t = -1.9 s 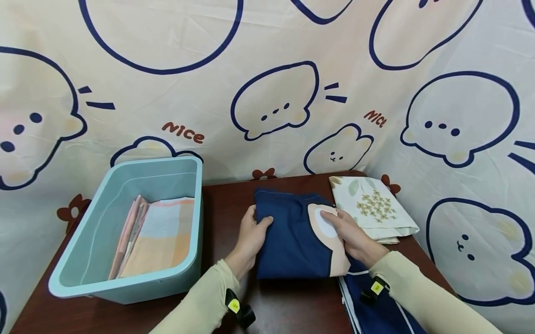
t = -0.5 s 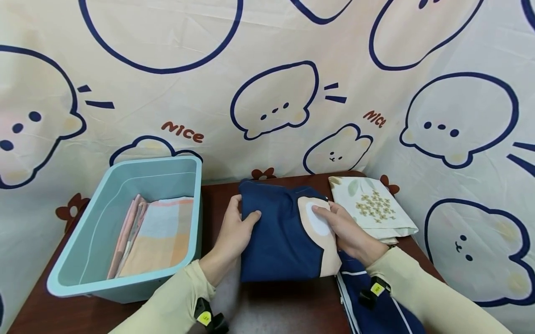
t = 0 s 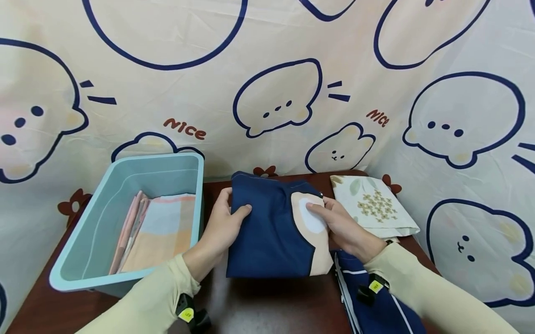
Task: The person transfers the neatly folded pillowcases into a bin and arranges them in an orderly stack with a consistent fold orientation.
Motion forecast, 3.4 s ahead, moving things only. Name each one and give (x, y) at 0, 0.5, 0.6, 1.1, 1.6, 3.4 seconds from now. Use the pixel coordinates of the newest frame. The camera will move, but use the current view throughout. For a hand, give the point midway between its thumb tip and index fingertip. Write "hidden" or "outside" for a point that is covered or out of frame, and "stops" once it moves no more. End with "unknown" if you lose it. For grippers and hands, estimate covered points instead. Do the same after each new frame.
navy pillowcase with beige cartoon print: (278, 227) (266, 221) (262, 221) (246, 215) (232, 208) (158, 204)
left hand: (242, 197) (227, 190) (224, 190) (204, 182) (188, 173) (112, 167)
right hand: (299, 203) (289, 198) (287, 196) (274, 190) (262, 183) (198, 175)

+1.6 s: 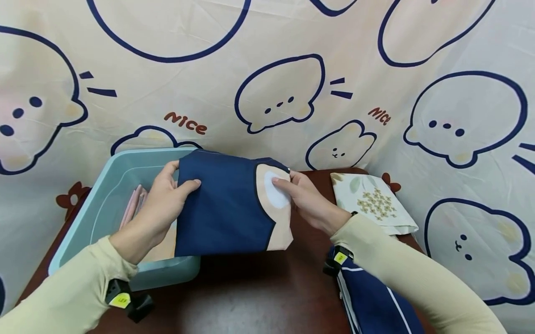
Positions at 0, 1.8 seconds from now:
navy pillowcase with beige cartoon print: (233, 204) (159, 199)
left hand: (190, 169) (112, 161)
right hand: (264, 179) (199, 171)

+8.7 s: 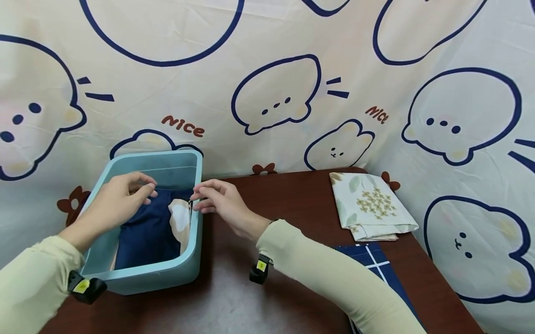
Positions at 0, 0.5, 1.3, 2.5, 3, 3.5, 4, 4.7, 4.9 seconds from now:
left hand: (150, 184) (161, 189) (188, 209) (240, 236) (247, 248) (258, 262) (283, 278) (310, 275) (311, 274)
right hand: (191, 189) (211, 201) (232, 221) (275, 231) (302, 233) (309, 238) (320, 241) (348, 237) (360, 240)

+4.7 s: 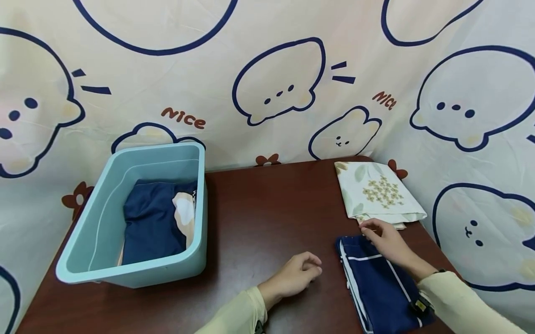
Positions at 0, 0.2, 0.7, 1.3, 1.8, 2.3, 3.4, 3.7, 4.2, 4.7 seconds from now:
navy pillowcase with white grid lines: (381, 282) (381, 282) (382, 281) (371, 276) (350, 265) (345, 265) (322, 274) (314, 274) (306, 267) (300, 260)
left hand: (316, 268) (317, 267) (315, 268) (314, 266) (320, 257) (319, 254) (292, 255) (284, 255) (277, 248) (269, 239)
right hand: (355, 229) (367, 231) (379, 241) (361, 238) (353, 230) (348, 230) (331, 244) (323, 245) (315, 237) (313, 228)

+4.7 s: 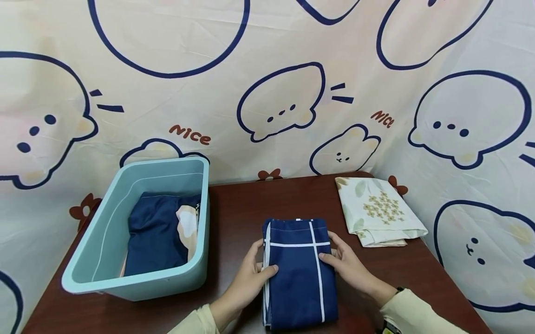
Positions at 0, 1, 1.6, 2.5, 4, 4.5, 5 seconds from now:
navy pillowcase with white grid lines: (299, 272) (294, 260) (286, 257) (271, 244) (228, 240) (210, 235) (194, 228)
left hand: (269, 251) (261, 236) (251, 231) (231, 217) (190, 212) (176, 206) (160, 202)
right hand: (314, 241) (307, 230) (299, 222) (287, 210) (251, 205) (237, 203) (224, 198)

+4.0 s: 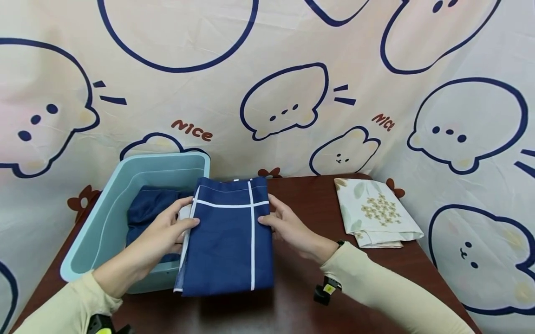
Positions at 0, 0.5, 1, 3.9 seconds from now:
navy pillowcase with white grid lines: (228, 237) (211, 230) (196, 223) (149, 211)
left hand: (191, 207) (178, 201) (162, 196) (117, 190)
right hand: (253, 203) (238, 200) (226, 195) (164, 187)

